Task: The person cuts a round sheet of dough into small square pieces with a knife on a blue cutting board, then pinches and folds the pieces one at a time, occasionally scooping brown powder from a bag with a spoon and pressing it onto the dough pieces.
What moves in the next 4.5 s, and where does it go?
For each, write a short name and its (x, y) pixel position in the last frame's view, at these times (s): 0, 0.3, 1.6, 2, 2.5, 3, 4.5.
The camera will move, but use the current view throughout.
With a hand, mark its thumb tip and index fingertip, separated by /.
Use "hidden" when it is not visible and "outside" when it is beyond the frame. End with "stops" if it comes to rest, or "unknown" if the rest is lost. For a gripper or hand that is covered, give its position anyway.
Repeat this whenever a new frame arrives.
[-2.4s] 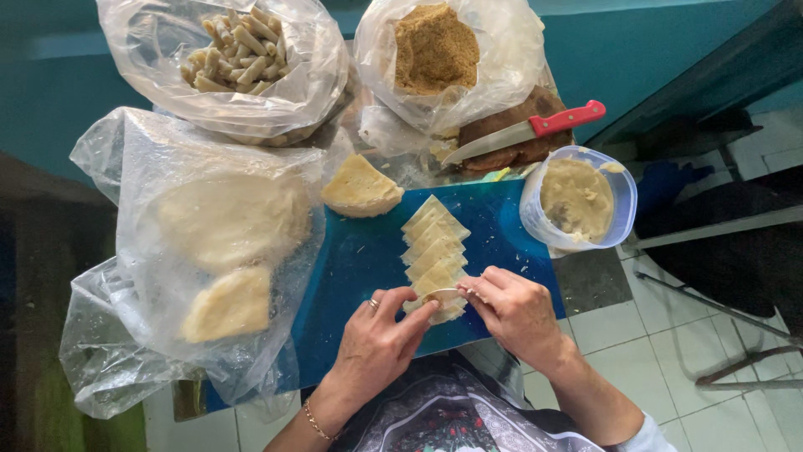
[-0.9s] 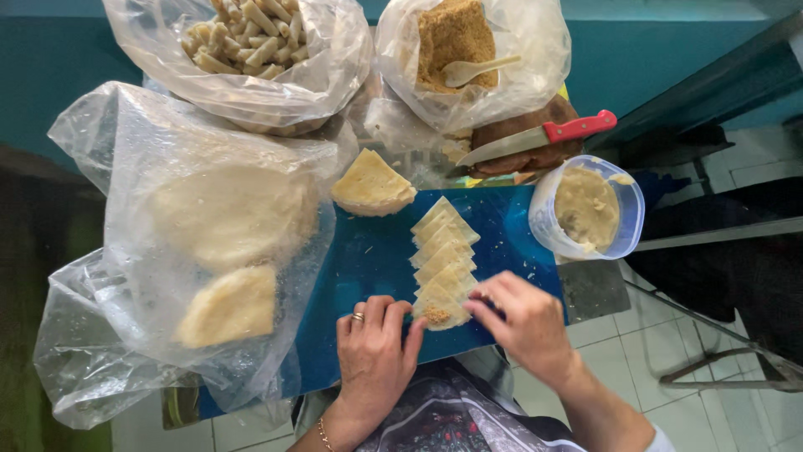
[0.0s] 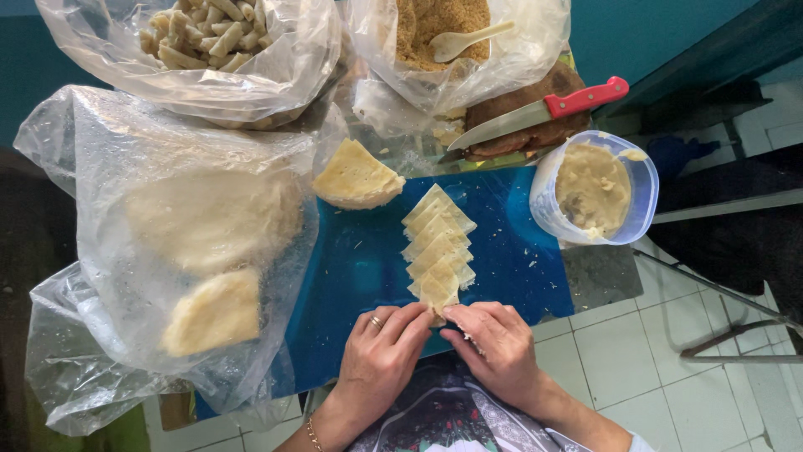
thin dough wrapper piece: (438, 299) (436, 297) (433, 302) (439, 312) (443, 319) stops
left hand: (423, 337)/(428, 313) (423, 337)/(430, 313) (423, 310)/(421, 301) (420, 338)/(425, 325) (435, 329)/(429, 328) (436, 341)/(435, 334) (432, 332)/(431, 319)
right hand: (446, 334)/(450, 309) (444, 331)/(447, 314) (439, 321)/(437, 305) (449, 335)/(442, 320) (444, 343)/(448, 328) (452, 339)/(456, 329) (450, 337)/(453, 319)

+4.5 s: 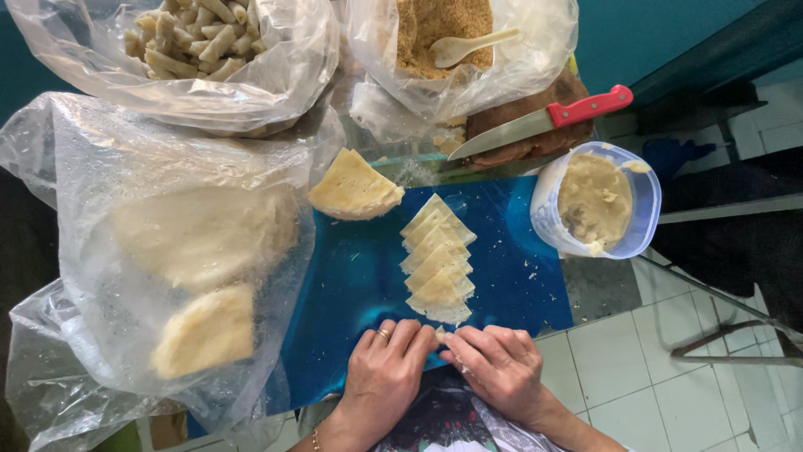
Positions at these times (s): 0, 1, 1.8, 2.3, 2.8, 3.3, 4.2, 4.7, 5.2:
small cream plastic spoon: (467, 46) (453, 47) (449, 56) (439, 52) (480, 56) (468, 298) (486, 287) (474, 181) (460, 60)
left hand: (430, 348)/(430, 335) (430, 353)/(427, 350) (214, 26)/(213, 27) (225, 256)/(222, 224) (406, 323)/(408, 308) (415, 329)/(435, 298) (408, 322)/(419, 293) (412, 310)/(405, 307) (416, 312)/(410, 307)
right hand: (449, 353)/(452, 335) (482, 49)/(482, 46) (471, 23)/(468, 14) (449, 39)/(445, 36) (496, 62)/(503, 58) (480, 307)/(483, 297) (504, 293)/(505, 284) (454, 51)/(449, 46) (460, 319)/(473, 313)

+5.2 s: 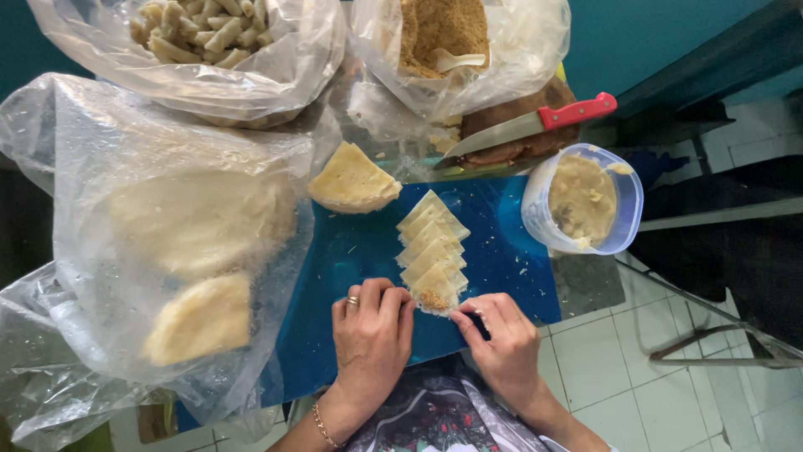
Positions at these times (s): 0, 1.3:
left hand: (411, 304)/(405, 298) (416, 307)/(434, 295)
right hand: (453, 312)/(466, 305) (441, 301)/(441, 288)

